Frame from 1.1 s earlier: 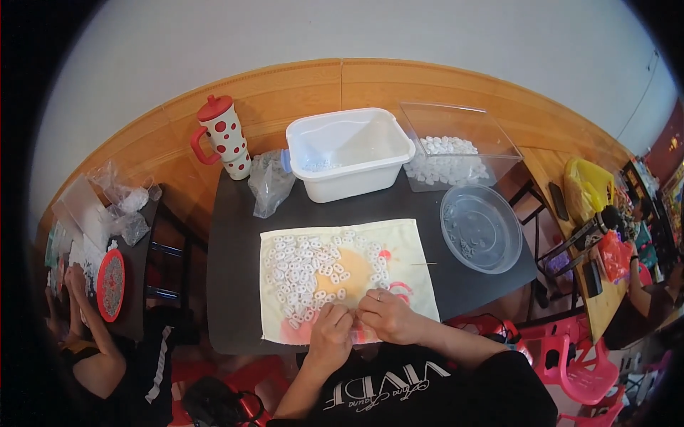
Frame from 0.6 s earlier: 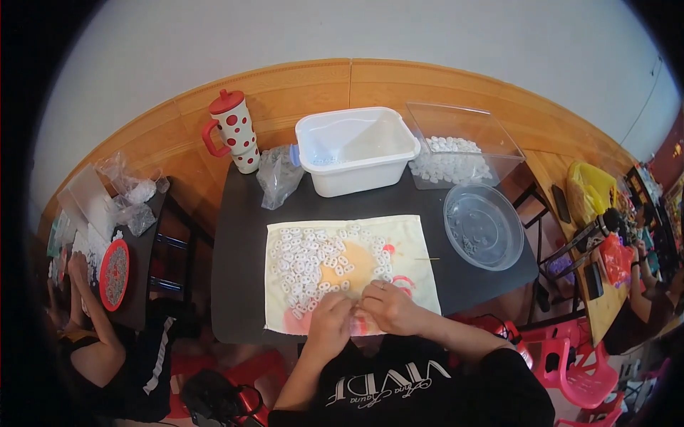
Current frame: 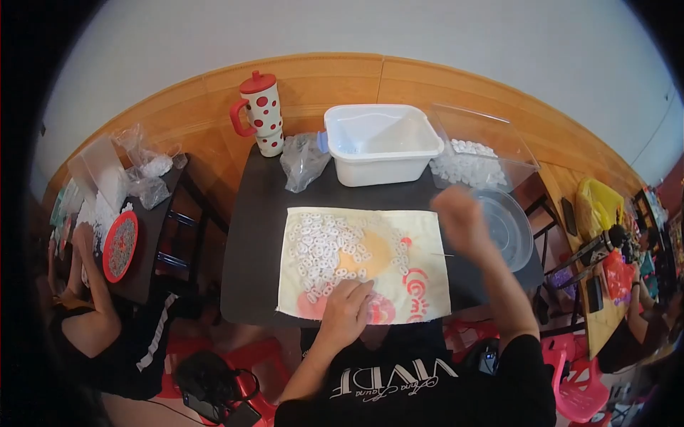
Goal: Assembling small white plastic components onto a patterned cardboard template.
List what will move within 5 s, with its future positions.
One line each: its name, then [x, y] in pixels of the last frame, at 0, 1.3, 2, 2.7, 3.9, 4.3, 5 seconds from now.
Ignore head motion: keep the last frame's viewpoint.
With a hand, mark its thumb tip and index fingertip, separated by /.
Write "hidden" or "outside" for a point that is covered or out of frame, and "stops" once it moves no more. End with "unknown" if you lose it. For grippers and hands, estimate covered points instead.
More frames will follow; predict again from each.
right hand: [441, 206]/[438, 203] [384, 294]/[386, 289] [407, 280]/[405, 270] [498, 222]/[495, 217] [470, 228]/[467, 224] [478, 226]/[474, 222] [388, 286]/[382, 278]

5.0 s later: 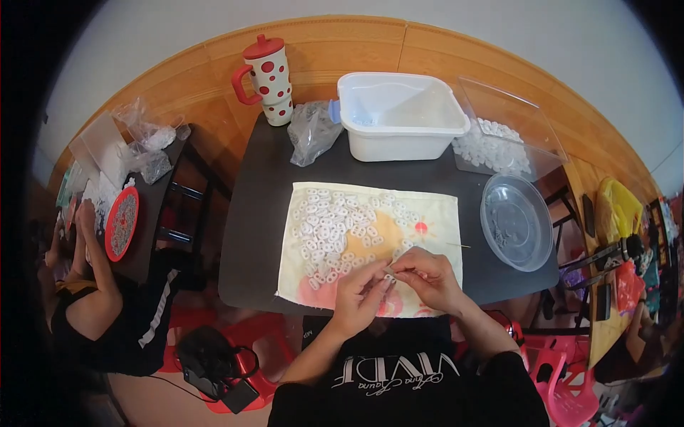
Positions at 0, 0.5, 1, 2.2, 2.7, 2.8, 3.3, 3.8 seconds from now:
left hand: [385, 282]/[387, 261] [386, 285]/[389, 262] [387, 284]/[390, 261] [388, 283]/[390, 274] [381, 278]/[384, 270] [380, 277]/[383, 268] [378, 277]/[378, 260] [379, 278]/[379, 256]
right hand: [397, 276]/[392, 268] [401, 274]/[398, 268] [404, 277]/[394, 270] [439, 256]/[436, 249] [402, 265]/[399, 257] [406, 278]/[401, 271] [416, 273]/[409, 266] [406, 284]/[405, 279]

